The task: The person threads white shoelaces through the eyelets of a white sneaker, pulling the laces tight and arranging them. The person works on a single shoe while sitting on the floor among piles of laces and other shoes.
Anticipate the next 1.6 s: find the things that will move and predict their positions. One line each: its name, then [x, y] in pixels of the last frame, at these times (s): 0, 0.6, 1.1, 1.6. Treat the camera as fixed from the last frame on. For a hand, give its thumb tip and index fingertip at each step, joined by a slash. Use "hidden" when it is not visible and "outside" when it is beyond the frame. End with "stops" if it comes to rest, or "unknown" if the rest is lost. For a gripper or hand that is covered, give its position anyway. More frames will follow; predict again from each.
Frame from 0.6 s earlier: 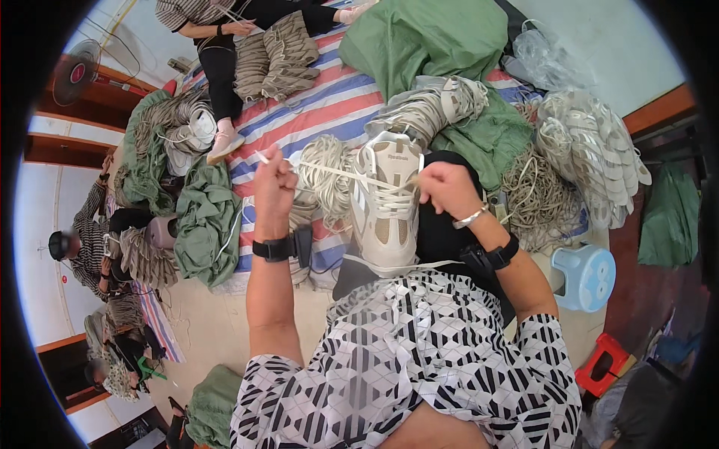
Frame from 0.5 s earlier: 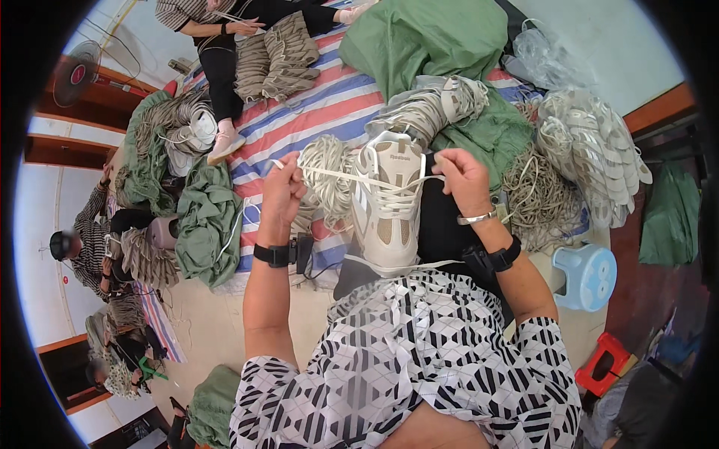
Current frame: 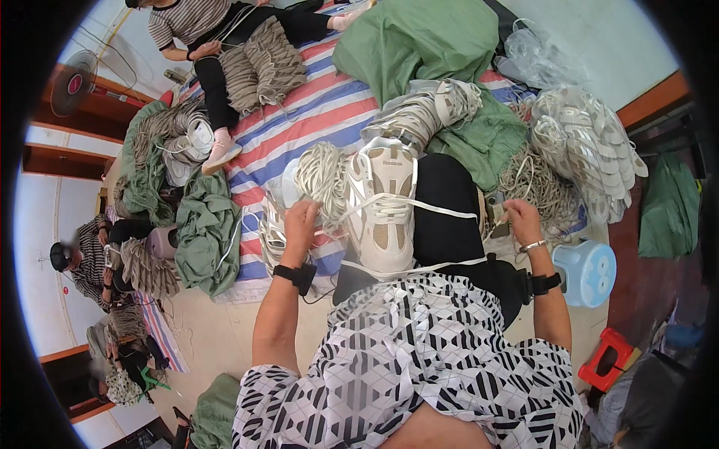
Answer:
left hand: [313, 204]/[317, 205] [353, 197]/[357, 212] [356, 195]/[359, 201] [361, 197]/[359, 190]
right hand: [508, 207]/[504, 203] [419, 194]/[424, 194] [419, 195]/[421, 196] [419, 192]/[417, 189]

